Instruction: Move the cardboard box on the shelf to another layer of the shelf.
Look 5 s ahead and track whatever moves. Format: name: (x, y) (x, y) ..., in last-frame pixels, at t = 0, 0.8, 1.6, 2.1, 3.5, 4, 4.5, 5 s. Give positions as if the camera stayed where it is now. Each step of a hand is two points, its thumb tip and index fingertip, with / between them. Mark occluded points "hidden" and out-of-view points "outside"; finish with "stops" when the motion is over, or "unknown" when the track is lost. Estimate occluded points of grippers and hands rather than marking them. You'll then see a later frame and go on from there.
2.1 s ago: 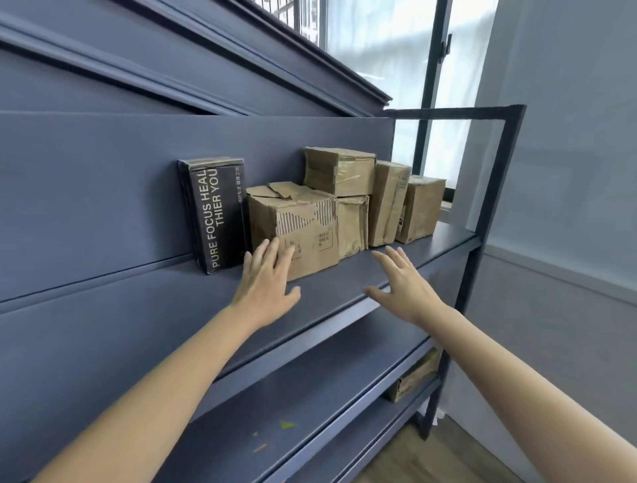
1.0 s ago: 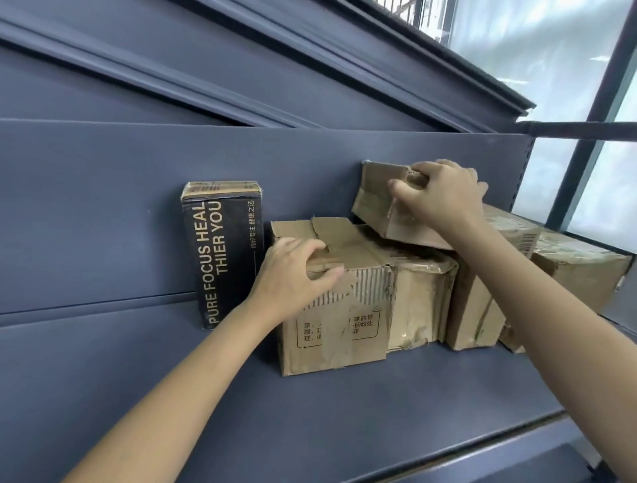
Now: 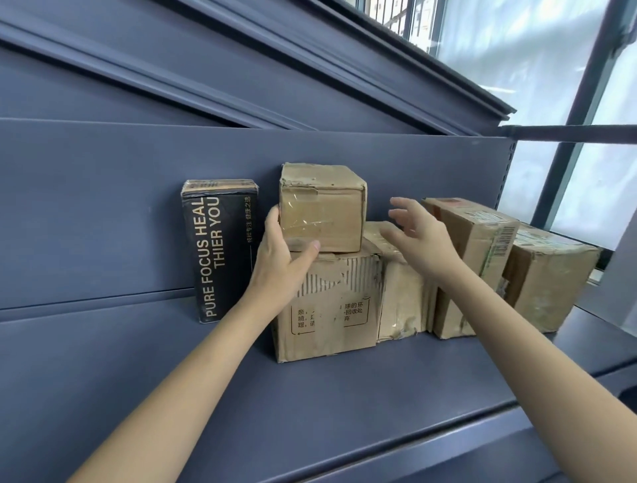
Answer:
small cube-shaped cardboard box: (322, 207) (322, 207) (302, 213) (308, 213) hidden hidden hidden hidden
cardboard box with torn corrugated face: (326, 302) (326, 302) (308, 301) (309, 305) hidden hidden hidden hidden
narrow dented taped cardboard box: (401, 289) (401, 289) (396, 294) (404, 306) outside hidden hidden hidden
left hand: (318, 240)/(283, 198) (313, 286)/(255, 234) (288, 340)/(266, 303) (278, 343)/(263, 296) unknown
right hand: (381, 227)/(390, 198) (408, 285)/(426, 245) (391, 352)/(409, 314) (425, 362)/(412, 331) outside unknown

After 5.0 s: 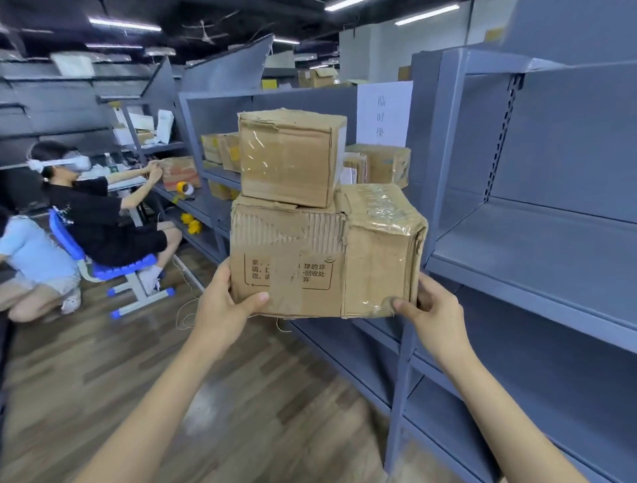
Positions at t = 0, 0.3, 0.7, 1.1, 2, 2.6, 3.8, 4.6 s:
small cube-shaped cardboard box: (292, 156) (300, 144) (324, 134) (355, 131) (344, 129) (344, 129) hidden hidden
cardboard box with torn corrugated face: (288, 257) (296, 227) (313, 199) (336, 187) (329, 174) (329, 174) hidden hidden
narrow dented taped cardboard box: (382, 251) (364, 218) (354, 199) (374, 194) (376, 183) (376, 183) hidden hidden
left hand: (265, 296)/(251, 258) (277, 256)/(268, 223) (298, 220)/(299, 196) (332, 208)/(319, 180) (333, 233)/(339, 210) (356, 238)/(377, 212) outside outside
right hand: (395, 302)/(392, 269) (380, 267)/(378, 241) (361, 243)/(374, 224) (365, 241)/(392, 215) (356, 236)/(387, 222) (388, 271)/(425, 250) outside unknown

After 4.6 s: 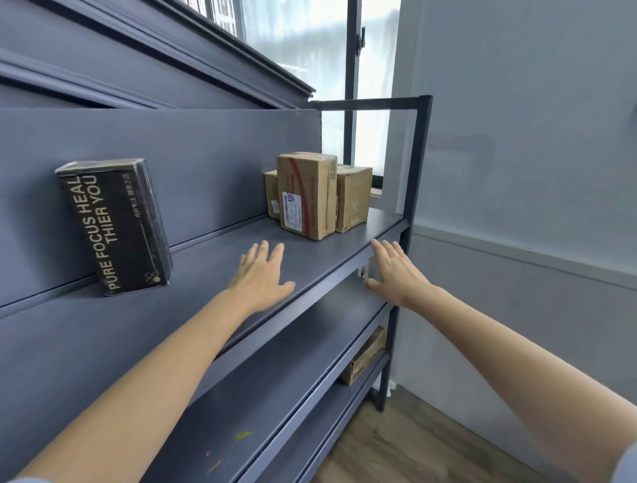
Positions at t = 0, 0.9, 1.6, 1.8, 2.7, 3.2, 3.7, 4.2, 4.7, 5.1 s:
cardboard box with red stripe: (307, 195) (307, 195) (312, 193) (314, 195) (289, 205) (254, 262) (254, 254) (272, 257) (289, 258) (270, 259)
wrinkled cardboard box with clear tape: (352, 197) (352, 197) (353, 191) (355, 194) (342, 205) (315, 208) (326, 150) (253, 205) (277, 202) (261, 200)
left hand: (291, 278)/(278, 237) (314, 220)/(280, 192) (320, 220)/(283, 192) (325, 218)/(283, 193) (320, 231)/(249, 203) (264, 272)/(209, 228) (251, 263)/(179, 239) (252, 247)/(185, 237) (270, 251)/(214, 235) (248, 259)/(215, 244)
right hand: (366, 276)/(373, 235) (362, 213)/(376, 188) (358, 198)/(353, 194) (366, 199)/(355, 196) (344, 214)/(331, 213) (331, 220)/(327, 212) (348, 171)/(341, 171) (304, 194)/(299, 197) (304, 207)/(285, 200) (289, 233)/(279, 206)

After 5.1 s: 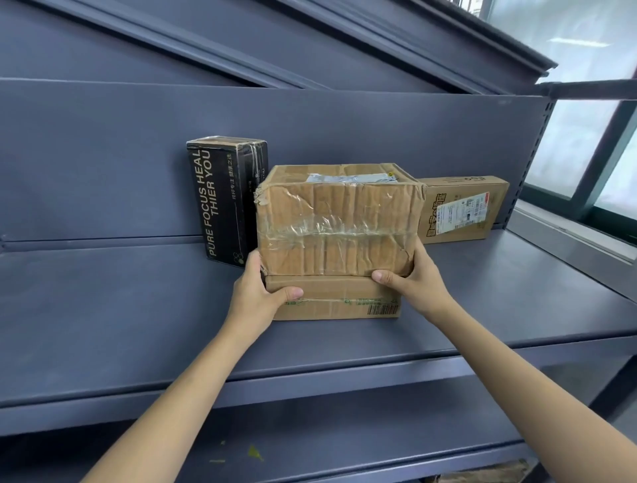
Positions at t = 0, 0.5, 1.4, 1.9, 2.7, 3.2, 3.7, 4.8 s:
cardboard box with red stripe: (333, 298) (338, 275) (351, 272) (352, 271) (348, 271) stops
wrinkled cardboard box with clear tape: (338, 221) (352, 207) stops
flat MADE IN CHINA cardboard box: (461, 208) (461, 208) (478, 133) (370, 147) stops
black PURE FOCUS box: (227, 199) (227, 199) (227, 199) (227, 199) (227, 199) (231, 199) (229, 203) (248, 255)
left hand: (304, 286)/(279, 253) (304, 266)/(286, 239) (309, 265)/(294, 239) (310, 266)/(295, 235) (299, 238)/(299, 230) (245, 238)/(216, 220) (258, 240)/(192, 202) (239, 290)/(233, 269)
right hand: (367, 276)/(389, 232) (394, 255)/(399, 209) (469, 144)/(501, 108) (326, 145)/(337, 134) (397, 209)/(386, 200) (389, 249)/(383, 233) (377, 267)/(382, 243) (370, 274)/(381, 255)

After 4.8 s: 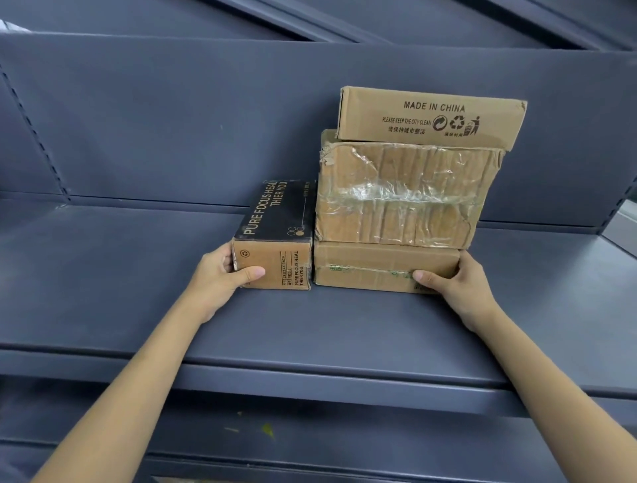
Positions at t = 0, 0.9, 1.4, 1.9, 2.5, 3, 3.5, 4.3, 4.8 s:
cardboard box with red stripe: (384, 268) (394, 272) (306, 312) (76, 408) outside outside outside outside outside
wrinkled cardboard box with clear tape: (403, 194) (431, 180) (330, 211) outside hidden hidden outside outside outside
flat MADE IN CHINA cardboard box: (430, 119) (480, 74) (362, 72) outside hidden hidden hidden outside outside
black PURE FOCUS box: (277, 234) (256, 229) (63, 336) hidden hidden hidden hidden hidden outside
left hand: (263, 270)/(258, 247) (244, 270)/(234, 234) (71, 387)/(29, 340) unknown
right hand: (412, 272)/(429, 251) (436, 287)/(451, 251) (351, 328)/(366, 279) (147, 407)/(164, 340) outside outside outside outside outside

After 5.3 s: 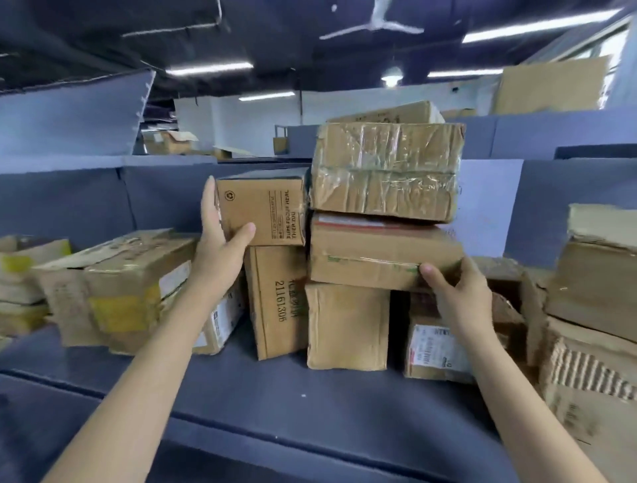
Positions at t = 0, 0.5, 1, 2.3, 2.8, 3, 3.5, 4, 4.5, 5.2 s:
wrinkled cardboard box with clear tape: (386, 171) (374, 178) (392, 196) stops
black PURE FOCUS box: (263, 206) (254, 206) (258, 205) (203, 243) (199, 246) (199, 246) (199, 246) (199, 246) (199, 246) hidden
cardboard box printed 21161306: (279, 299) (279, 299) (279, 299) (279, 299) (279, 299) (279, 299) (279, 299) (277, 273) (252, 296) (185, 324)
left hand: (253, 222)/(213, 174) (229, 230)/(198, 180) (282, 216)/(221, 166) (231, 289)/(205, 243) (276, 290)/(264, 243) (292, 291)/(285, 245) (297, 288)/(284, 237) (319, 315)/(265, 255) (287, 310)/(219, 253) (191, 389)/(66, 352)
right hand: (422, 262)/(438, 265) (438, 262)/(465, 230) (418, 289)/(440, 250) (405, 305)/(415, 240) (420, 317)/(432, 266) (416, 315)/(427, 262) (389, 296)/(406, 230) (405, 306)/(423, 258) (370, 360)/(373, 333) (243, 371)/(230, 359)

